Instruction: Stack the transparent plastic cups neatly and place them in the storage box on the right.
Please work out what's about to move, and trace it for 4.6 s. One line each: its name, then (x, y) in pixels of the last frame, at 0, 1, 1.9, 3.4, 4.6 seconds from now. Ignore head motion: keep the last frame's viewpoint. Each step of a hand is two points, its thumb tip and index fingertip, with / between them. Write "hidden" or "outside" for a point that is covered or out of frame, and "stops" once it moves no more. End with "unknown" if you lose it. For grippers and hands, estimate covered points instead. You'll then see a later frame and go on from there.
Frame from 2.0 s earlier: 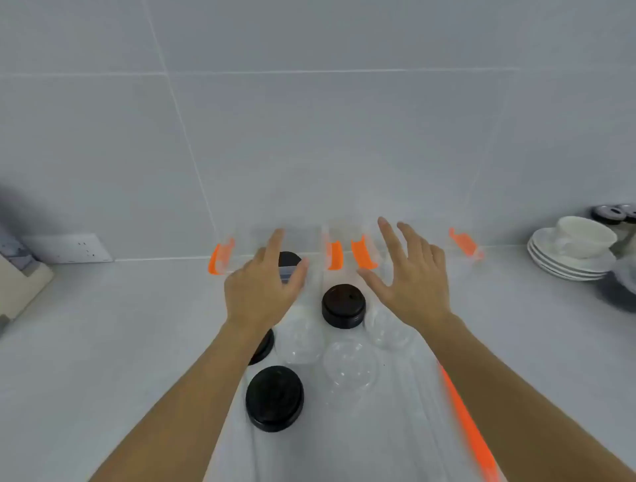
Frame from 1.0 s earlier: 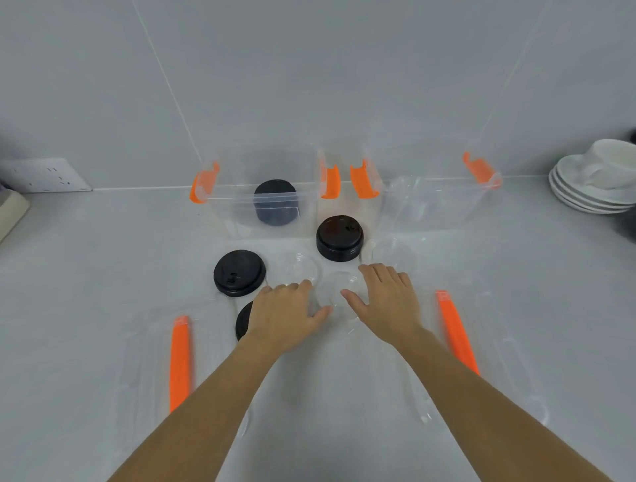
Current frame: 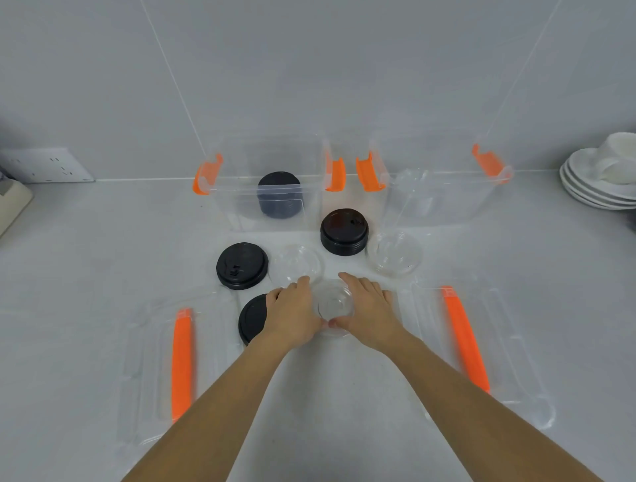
transparent plastic cup lid: (334, 303) (358, 288) (423, 225) (413, 228) (298, 218)
left hand: (330, 315)/(310, 283) (340, 276)/(341, 265) (380, 235)/(389, 236) (382, 247)/(381, 246) (282, 208)/(275, 227)
right hand: (324, 319)/(339, 269) (348, 305)/(369, 260) (401, 240)/(406, 233) (387, 248)/(397, 230) (294, 229)/(299, 212)

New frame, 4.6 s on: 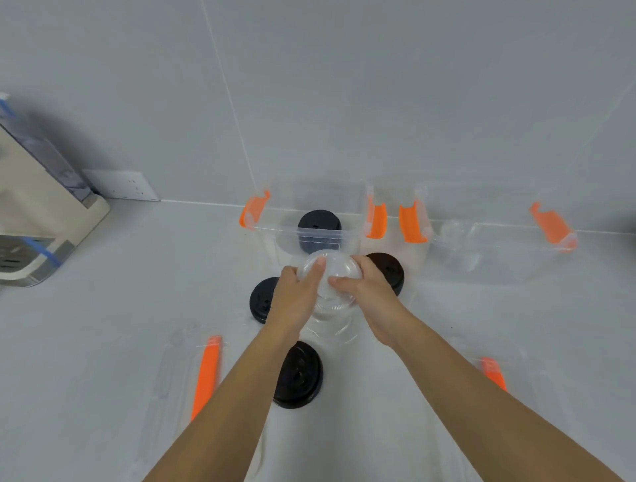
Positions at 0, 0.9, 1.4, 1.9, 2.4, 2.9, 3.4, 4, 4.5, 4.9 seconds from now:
transparent plastic cup lid: (330, 277) (327, 304) (324, 304) (325, 309) (332, 303) (350, 272) (427, 191) (495, 183) (478, 215) (478, 221)
left hand: (318, 254)/(309, 269) (320, 283)/(309, 290) (315, 270)/(315, 294) (327, 287)/(313, 294) (339, 283)/(321, 285) (347, 258)/(346, 257) (421, 173)/(411, 181) (485, 167)/(465, 181) (470, 199)/(458, 212) (470, 209)/(458, 218)
right hand: (327, 277)/(334, 259) (325, 299)/(346, 290) (329, 297)/(350, 303) (323, 304)/(346, 305) (323, 301)/(347, 292) (353, 262)/(366, 251) (425, 182)/(440, 176) (487, 171)/(491, 173) (469, 205)/(474, 206) (469, 214)/(476, 213)

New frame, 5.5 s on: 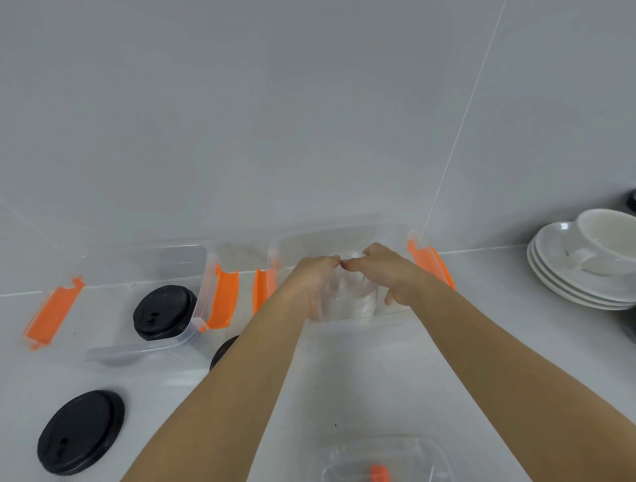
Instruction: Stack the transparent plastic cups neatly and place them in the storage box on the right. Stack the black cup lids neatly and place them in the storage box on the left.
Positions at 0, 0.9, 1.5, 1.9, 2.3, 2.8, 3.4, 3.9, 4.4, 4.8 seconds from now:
transparent plastic cup lid: (349, 286) (343, 275) stops
black cup lid: outside outside outside outside outside outside (152, 471) (217, 400) (238, 363) (245, 360)
left hand: (337, 258)/(329, 264) (221, 227)/(203, 208) outside outside outside outside outside/(117, 442) (206, 401)/(192, 383) (226, 370)/(208, 356) (233, 361)/(221, 352)
right hand: (342, 260)/(361, 255) (307, 200)/(335, 168) (38, 432)/(81, 314) outside/(78, 443) outside outside outside/(151, 426) (200, 442)/(205, 389) (239, 368)/(249, 343) (242, 364)/(257, 343)

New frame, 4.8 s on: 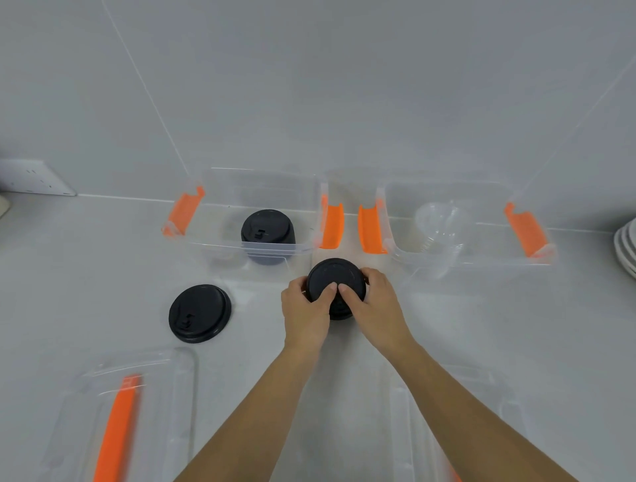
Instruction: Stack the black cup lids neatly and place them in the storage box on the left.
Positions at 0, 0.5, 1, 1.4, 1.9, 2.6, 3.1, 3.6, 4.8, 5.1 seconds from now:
black cup lid: (335, 284) (337, 283) (320, 292) (264, 298) (199, 290) (212, 293) (214, 289) (195, 268) (270, 189) (274, 203)
short stack of black cup lids: (339, 312) (342, 310) (317, 328) (251, 346) (166, 332) (180, 327) (179, 326) hidden hidden hidden
black cup lid: (200, 313) (200, 313) (200, 313) (200, 313) (200, 313) (208, 335) (206, 334) hidden hidden hidden
left hand: (332, 280)/(315, 273) (331, 275)/(315, 274) (314, 281)/(296, 286) (248, 294)/(233, 296) (168, 293)/(154, 304) (185, 293)/(176, 300) (181, 290)/(179, 294) (152, 268)/(142, 265) (251, 176)/(242, 178) (256, 193)/(254, 197)
right hand: (341, 283)/(350, 271) (339, 281)/(350, 268) (324, 285)/(330, 282) (258, 297)/(269, 289) (176, 291)/(184, 275) (189, 287)/(195, 276) (189, 284)/(203, 276) (163, 268)/(173, 260) (250, 175)/(263, 177) (254, 191)/(265, 192)

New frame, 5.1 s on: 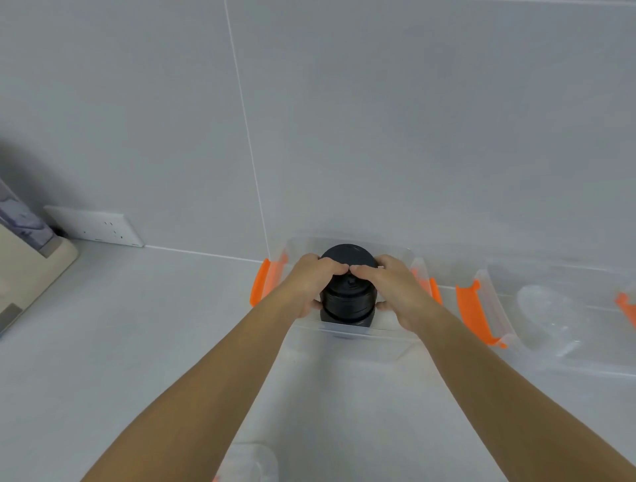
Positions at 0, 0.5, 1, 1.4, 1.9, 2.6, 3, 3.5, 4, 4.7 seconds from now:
left hand: (350, 267)/(340, 266) (337, 246)/(325, 254) (326, 248)/(332, 291) (326, 246)/(337, 282) (343, 266)/(341, 274) (337, 267)/(335, 274) (333, 267)/(338, 277) (325, 255)/(343, 279) (320, 247)/(321, 275) (321, 220)/(305, 234)
right hand: (349, 265)/(354, 263) (359, 255)/(378, 258) (346, 256)/(352, 284) (346, 264)/(342, 287) (346, 256)/(346, 268) (352, 267)/(348, 273) (351, 260)/(346, 272) (349, 255)/(345, 269) (351, 255)/(351, 268) (369, 239)/(373, 251)

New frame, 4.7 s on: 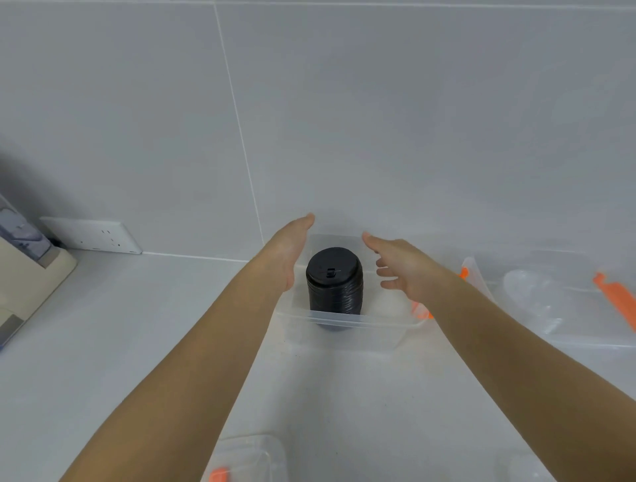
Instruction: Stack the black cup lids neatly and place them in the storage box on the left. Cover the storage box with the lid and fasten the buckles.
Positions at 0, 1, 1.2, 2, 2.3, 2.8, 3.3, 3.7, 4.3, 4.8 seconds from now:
left hand: (315, 217)/(300, 232) (565, 269)/(524, 199) (591, 280)/(543, 219) (543, 287)/(506, 251) (533, 287)/(488, 276) (516, 304)/(502, 301) (494, 304)/(497, 298) (497, 307)/(490, 299) (516, 282)/(491, 276) outside/(574, 205)
right hand: (362, 233)/(366, 246) (611, 279)/outside outside (561, 295)/(563, 274) (544, 286)/(554, 286) (547, 292)/(537, 296) (542, 294)/(537, 300) (542, 295)/(538, 301) (545, 278)/(544, 284) outside

